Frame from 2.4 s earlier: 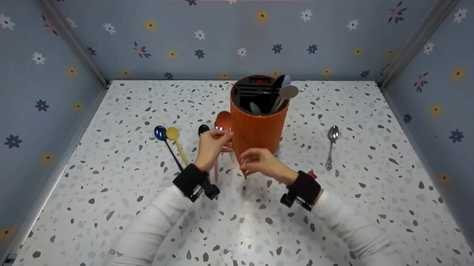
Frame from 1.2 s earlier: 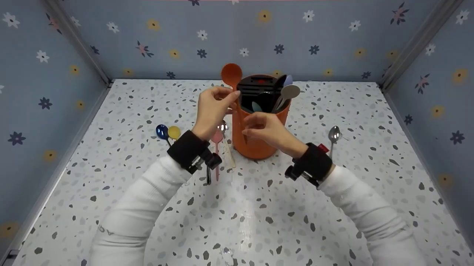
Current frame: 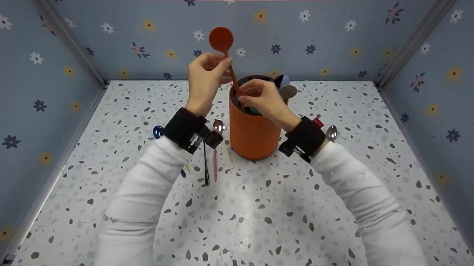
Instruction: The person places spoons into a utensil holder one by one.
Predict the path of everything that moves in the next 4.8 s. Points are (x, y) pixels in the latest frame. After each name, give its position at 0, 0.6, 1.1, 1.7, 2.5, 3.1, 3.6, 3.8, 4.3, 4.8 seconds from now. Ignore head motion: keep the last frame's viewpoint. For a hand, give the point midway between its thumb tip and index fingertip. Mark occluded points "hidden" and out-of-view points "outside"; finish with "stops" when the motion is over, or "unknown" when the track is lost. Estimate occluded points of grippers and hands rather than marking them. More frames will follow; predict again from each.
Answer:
orange spoon: (231, 70) (230, 73) (231, 78) (232, 86) (259, 97) stops
left hand: (225, 57) (222, 57) (220, 61) (218, 70) (198, 97) (194, 112) (192, 125) (193, 131) (197, 140) (200, 142)
right hand: (234, 92) (233, 89) (232, 90) (232, 89) (222, 124) (230, 140) (238, 149) (240, 152) (244, 156) (246, 158)

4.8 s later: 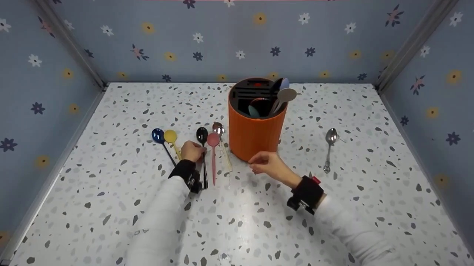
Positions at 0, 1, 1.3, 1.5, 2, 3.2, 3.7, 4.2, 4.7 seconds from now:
glossy black spoon: (204, 157) (206, 158) (210, 158) (216, 158) (225, 161) (232, 153) (231, 142) (232, 129) (235, 113)
left hand: (199, 145) (201, 150) (204, 149) (210, 149) (219, 151) (224, 144) (225, 132) (227, 119) (229, 103)
right hand: (245, 162) (248, 165) (246, 166) (245, 167) (240, 173) (239, 173) (239, 164) (239, 154) (239, 139)

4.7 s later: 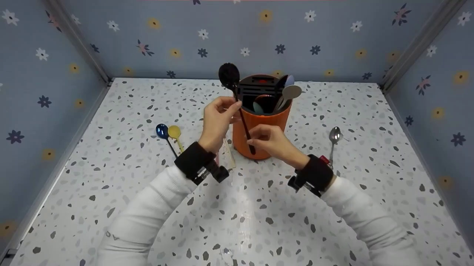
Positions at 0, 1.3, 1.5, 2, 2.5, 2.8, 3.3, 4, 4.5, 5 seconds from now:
glossy black spoon: (240, 109) (241, 67) (241, 67) (237, 68) (231, 72) (238, 89) (243, 93) stops
left hand: (234, 99) (236, 58) (235, 55) (230, 53) (222, 58) (220, 71) (210, 95) (208, 110) (208, 121) (208, 134)
right hand: (243, 135) (243, 95) (242, 92) (239, 89) (238, 90) (237, 91) (236, 106) (232, 127) (232, 142) (237, 152)

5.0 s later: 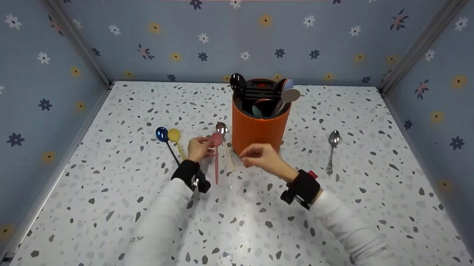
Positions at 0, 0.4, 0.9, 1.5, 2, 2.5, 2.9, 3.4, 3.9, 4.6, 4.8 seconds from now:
pink spoon: (216, 157) (216, 157) (216, 157) (217, 157) (219, 160) (226, 159) (232, 160) (234, 157) (234, 152) (236, 138) (238, 133)
left hand: (208, 137) (208, 142) (210, 145) (213, 148) (215, 151) (221, 148) (226, 148) (229, 146) (229, 141) (230, 126) (232, 120)
right hand: (237, 156) (240, 160) (241, 165) (239, 170) (235, 173) (233, 171) (230, 170) (231, 170) (232, 166) (233, 156) (234, 151)

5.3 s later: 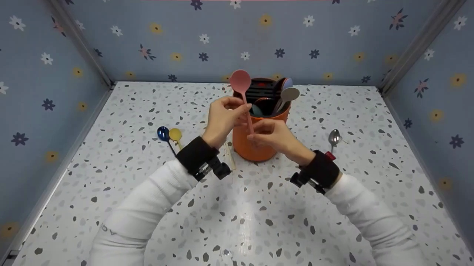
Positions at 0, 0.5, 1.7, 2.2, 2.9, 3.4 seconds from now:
pink spoon: (247, 111) (261, 93) (270, 84) (271, 87) (274, 104) (274, 104)
left hand: (242, 102) (257, 85) (266, 71) (267, 74) (234, 86) (217, 103)
right hand: (243, 131) (255, 114) (264, 94) (268, 95) (267, 110) (262, 125)

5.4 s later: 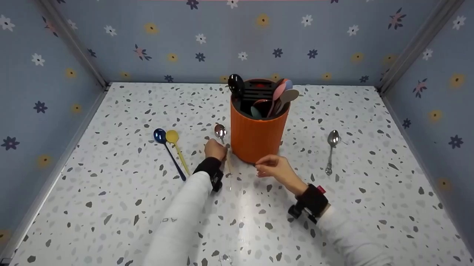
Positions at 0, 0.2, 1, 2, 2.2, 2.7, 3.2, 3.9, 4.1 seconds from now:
metal spoon with cream handle: (225, 149) (225, 151) (226, 157) (234, 160) (235, 161) (236, 159) (240, 142) (248, 117) (247, 108)
left hand: (219, 145) (220, 143) (218, 149) (229, 154) (230, 155) (231, 152) (235, 136) (242, 109) (242, 99)
right hand: (251, 162) (252, 162) (252, 162) (243, 171) (240, 173) (237, 173) (239, 160) (244, 136) (244, 127)

